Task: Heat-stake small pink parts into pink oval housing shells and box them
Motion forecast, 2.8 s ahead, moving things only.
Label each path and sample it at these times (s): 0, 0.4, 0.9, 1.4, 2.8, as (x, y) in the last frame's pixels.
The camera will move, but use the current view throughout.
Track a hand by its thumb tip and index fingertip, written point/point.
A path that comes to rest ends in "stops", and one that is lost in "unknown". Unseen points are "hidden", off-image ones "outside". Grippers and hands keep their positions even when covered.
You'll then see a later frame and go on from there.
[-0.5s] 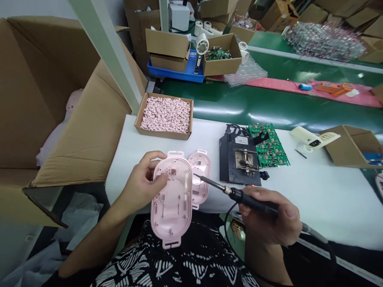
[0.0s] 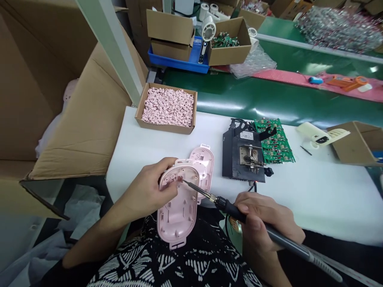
right hand: (246, 214)/(241, 211) (238, 210)/(232, 212) stops

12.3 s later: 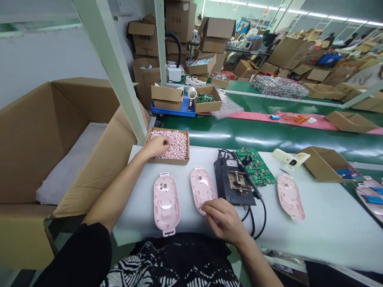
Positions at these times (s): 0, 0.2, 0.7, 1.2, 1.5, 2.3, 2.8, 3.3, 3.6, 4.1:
soldering iron: (252, 184) (252, 184) (252, 184) (252, 184) (252, 184) (252, 184) (252, 184) (248, 175) (255, 179) (271, 200)
pink oval housing shell: (166, 203) (166, 203) (168, 203) (166, 203) (166, 205) (165, 208) (167, 205) (168, 208) (167, 208) (184, 224)
left hand: (168, 146)/(169, 148) (163, 150)/(165, 152) (163, 189)/(163, 190) (163, 183)/(161, 176) (168, 185)/(166, 179) (168, 187)/(167, 180) (170, 186)/(170, 177) (169, 190)/(169, 178) (170, 189)/(168, 175) (182, 199)/(187, 191)
right hand: (208, 212)/(201, 209) (216, 223)/(209, 220) (219, 224)/(212, 222) (220, 222)/(213, 220) (208, 183)/(203, 173) (200, 174)/(196, 164) (205, 176)/(198, 166) (250, 179)/(251, 173) (254, 178)/(253, 174) (312, 229)/(285, 205)

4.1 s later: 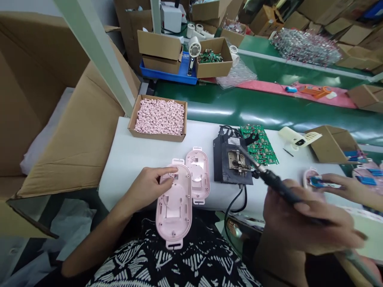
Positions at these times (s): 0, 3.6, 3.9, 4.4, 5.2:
soldering iron: (284, 191) (233, 220) stops
left hand: (173, 180)/(178, 172) (175, 184)/(181, 184) stops
right hand: (336, 230)/(300, 197) (234, 214)/(230, 219) (233, 214)/(230, 221) unknown

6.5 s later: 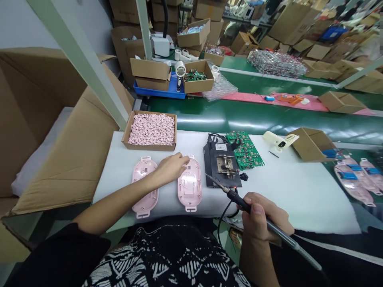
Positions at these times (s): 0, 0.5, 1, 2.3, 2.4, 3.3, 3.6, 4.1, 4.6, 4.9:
soldering iron: (250, 210) (242, 212) (232, 215) (226, 215) stops
pink oval housing shell: (189, 183) (184, 211) (181, 213) (178, 215) stops
left hand: (185, 167)/(187, 165) (179, 180)/(182, 182) (180, 184)/(182, 184) stops

